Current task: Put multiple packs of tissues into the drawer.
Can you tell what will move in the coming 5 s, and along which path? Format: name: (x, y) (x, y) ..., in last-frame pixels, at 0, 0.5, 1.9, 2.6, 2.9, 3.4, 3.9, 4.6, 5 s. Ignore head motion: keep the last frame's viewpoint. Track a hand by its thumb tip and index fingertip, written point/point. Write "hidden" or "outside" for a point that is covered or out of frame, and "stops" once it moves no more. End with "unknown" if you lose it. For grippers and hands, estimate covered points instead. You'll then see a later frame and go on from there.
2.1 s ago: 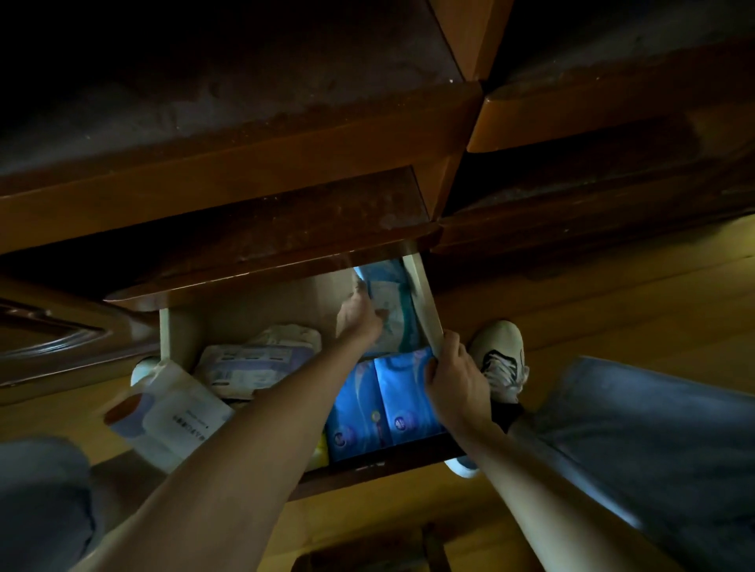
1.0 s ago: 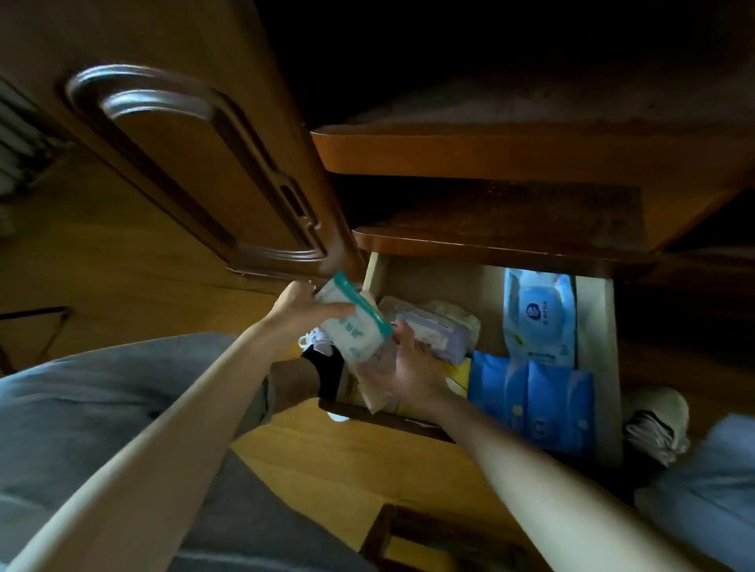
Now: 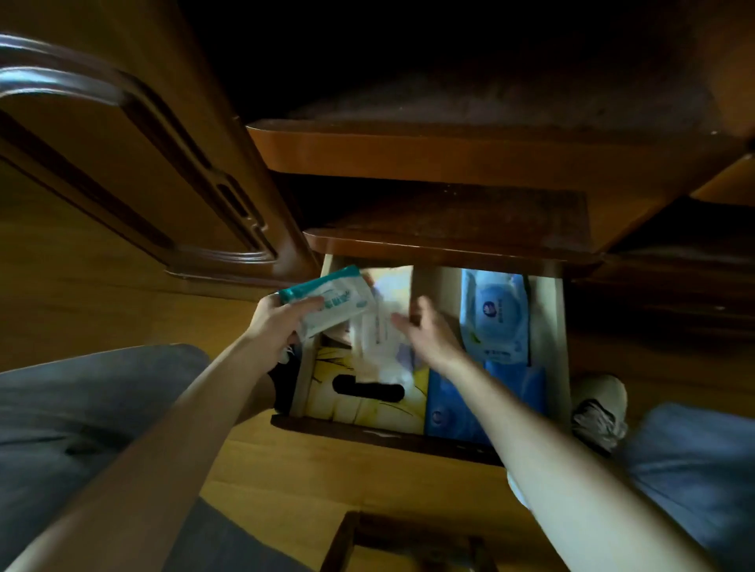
teal and white wipes pack: (330, 302) (355, 310) (367, 295) (396, 318) (396, 317) (486, 317) (492, 302) (510, 308) (513, 314)
white and orange wipes pack: (385, 323) (497, 308) (495, 293) stops
purple and white wipes pack: (386, 336) (386, 336) (503, 312) (501, 309) (508, 311) hidden hidden hidden hidden
left hand: (323, 301)/(315, 296) (350, 307)/(348, 305) (363, 292)/(358, 289) (391, 324)/(380, 316) (395, 321)/(363, 300) (445, 351)/(444, 339) (385, 363)/(385, 346) (388, 387)/(389, 346) (390, 385)/(388, 346)
right hand: (391, 312)/(408, 300) (476, 305)/(498, 277) (519, 302)/(529, 299) (471, 348)/(465, 319) (482, 343)/(477, 328) (500, 315)/(510, 295) (482, 335)/(497, 305) (472, 334)/(494, 289) (481, 335)/(505, 312)

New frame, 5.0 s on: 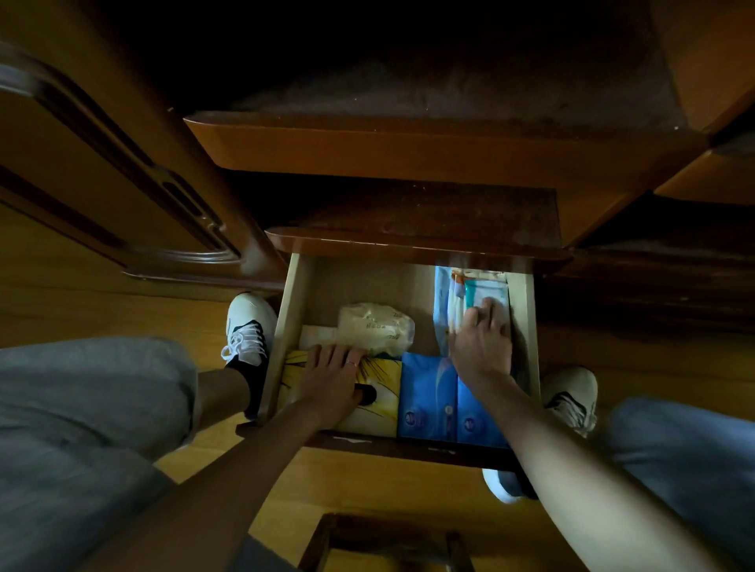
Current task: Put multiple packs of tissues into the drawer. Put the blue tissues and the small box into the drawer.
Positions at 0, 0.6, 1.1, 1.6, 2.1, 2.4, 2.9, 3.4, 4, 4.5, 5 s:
cream soft tissue pack: (376, 328) (376, 328) (376, 328) (376, 328) (376, 328) (376, 328) (376, 328) (372, 329) (367, 329) (428, 291) (417, 315)
blue and pink tissue pack: hidden hidden outside outside outside hidden (435, 327) (381, 362) (279, 323) (296, 308) (316, 316)
small pale yellow tissue packet: hidden hidden outside outside outside outside (329, 333) (304, 352) hidden hidden hidden
left hand: (362, 387)/(361, 347) (383, 356)/(384, 324) unknown
right hand: (454, 332)/(478, 309) (469, 320)/(490, 297) unknown

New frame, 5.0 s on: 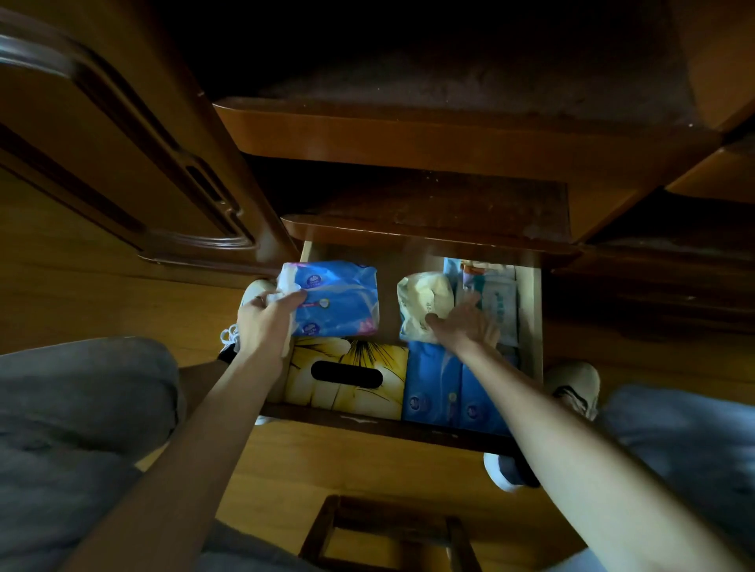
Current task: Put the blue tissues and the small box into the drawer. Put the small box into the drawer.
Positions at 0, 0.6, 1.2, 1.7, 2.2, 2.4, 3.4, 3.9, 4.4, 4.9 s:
blue and pink tissue pack: (330, 300) (360, 322) (429, 298) (422, 305) (428, 298) stops
small pale yellow tissue packet: hidden hidden (305, 333) (317, 319) (339, 309) (367, 307) (362, 331) stops
left hand: (306, 289)/(294, 292) (339, 306)/(330, 305) (318, 277)/(314, 307) (316, 314)/(319, 309) (327, 310)/(326, 305) (304, 315)/(293, 299) (300, 327)/(293, 291) outside outside outside
right hand: (431, 316)/(464, 301) (406, 291)/(411, 281) (438, 290)/(457, 289) (432, 304)/(448, 271) (337, 306)/(346, 300) (381, 308)/(373, 289) (385, 294)/(367, 287) (669, 98)/(633, 44) outside outside

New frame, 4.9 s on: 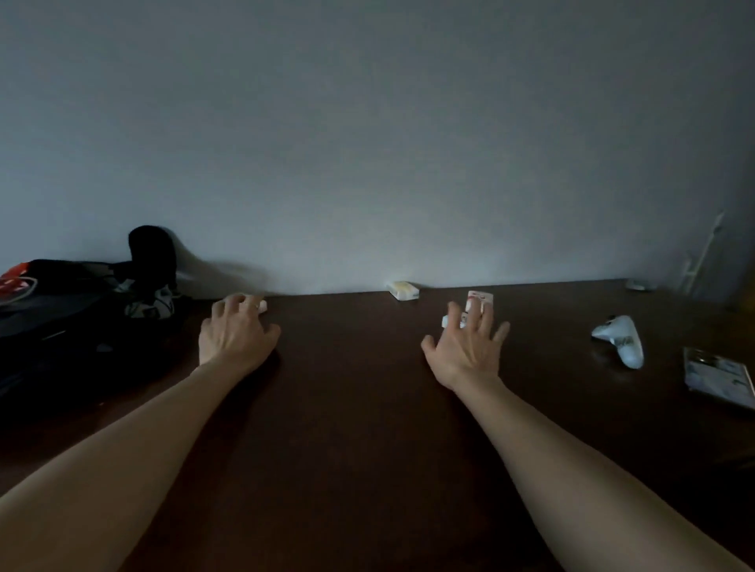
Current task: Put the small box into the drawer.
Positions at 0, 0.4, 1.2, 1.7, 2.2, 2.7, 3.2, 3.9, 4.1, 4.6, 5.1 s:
small pale yellow tissue packet: (250, 307) (248, 303) outside outside outside outside outside outside outside outside outside
small white and red tissue packet: (458, 321) (439, 324) outside outside outside outside stops
left hand: (274, 327)/(260, 299) (283, 317)/(266, 307) outside outside outside outside outside outside outside outside (275, 466)/(293, 452)
right hand: (427, 337)/(455, 306) (427, 330)/(450, 317) outside outside outside outside outside outside outside outside (450, 460)/(428, 451)

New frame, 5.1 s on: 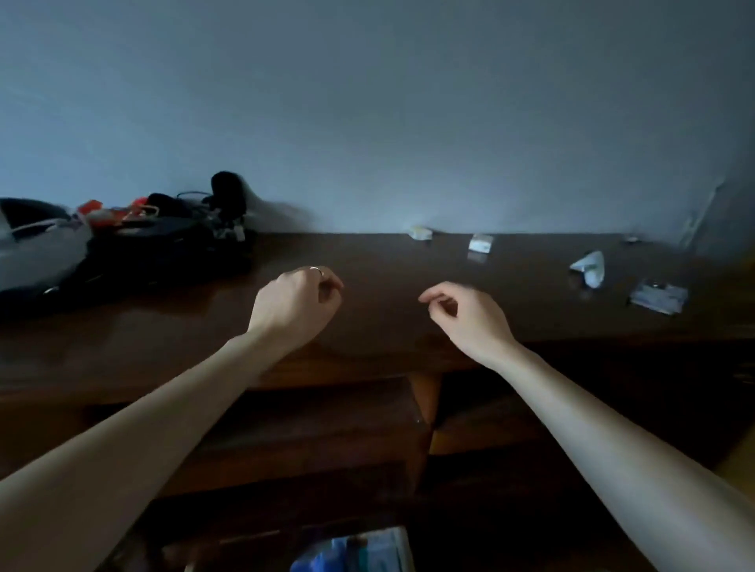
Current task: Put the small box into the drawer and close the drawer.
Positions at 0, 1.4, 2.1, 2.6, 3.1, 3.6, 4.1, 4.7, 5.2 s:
small pale yellow tissue packet: (420, 233) (422, 234) (409, 265) (316, 368) outside outside outside outside outside
small white and red tissue packet: (480, 243) (480, 237) (438, 249) (367, 362) outside outside outside outside outside
left hand: (333, 291)/(341, 289) (429, 235)/(423, 238) (413, 267)/(398, 266) (336, 378)/(309, 345) outside outside outside outside outside
right hand: (433, 305)/(420, 301) (452, 247)/(465, 249) (436, 262)/(434, 257) (376, 367)/(400, 335) outside outside outside outside outside

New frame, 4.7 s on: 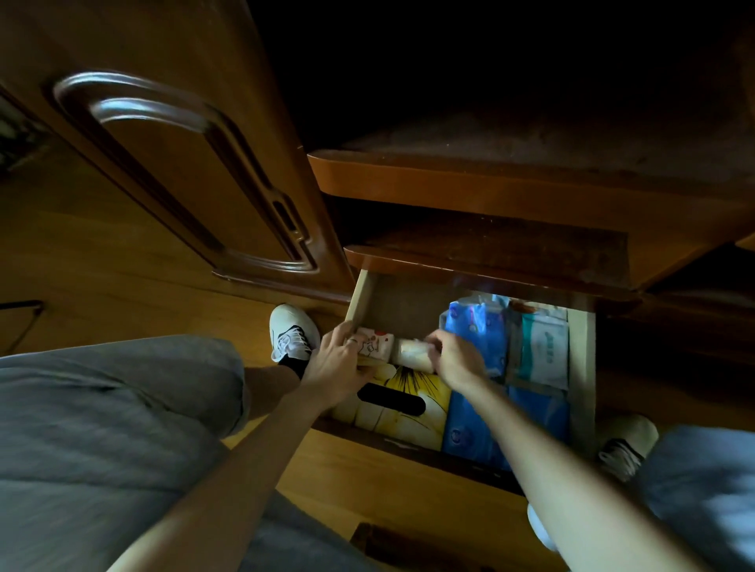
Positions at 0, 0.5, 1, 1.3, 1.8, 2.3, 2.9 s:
small pale yellow tissue packet: (414, 354) (415, 351) (429, 386) (423, 364) (423, 364) (423, 364) hidden
wooden drawer: (458, 377) (458, 377) (458, 377) (458, 377) (454, 385) (460, 351) (467, 295)
left hand: (374, 369)/(363, 330) (384, 371)/(383, 346) (399, 408)/(399, 377) (400, 414)/(394, 367) (388, 462)/(408, 413) (403, 411)/(411, 373) (416, 288)/(433, 234)
right hand: (429, 343)/(425, 339) (427, 349)/(424, 338) (441, 378)/(437, 381) (438, 343)/(430, 325) (470, 451)/(486, 418) (504, 430)/(500, 394) (523, 320)/(532, 251)

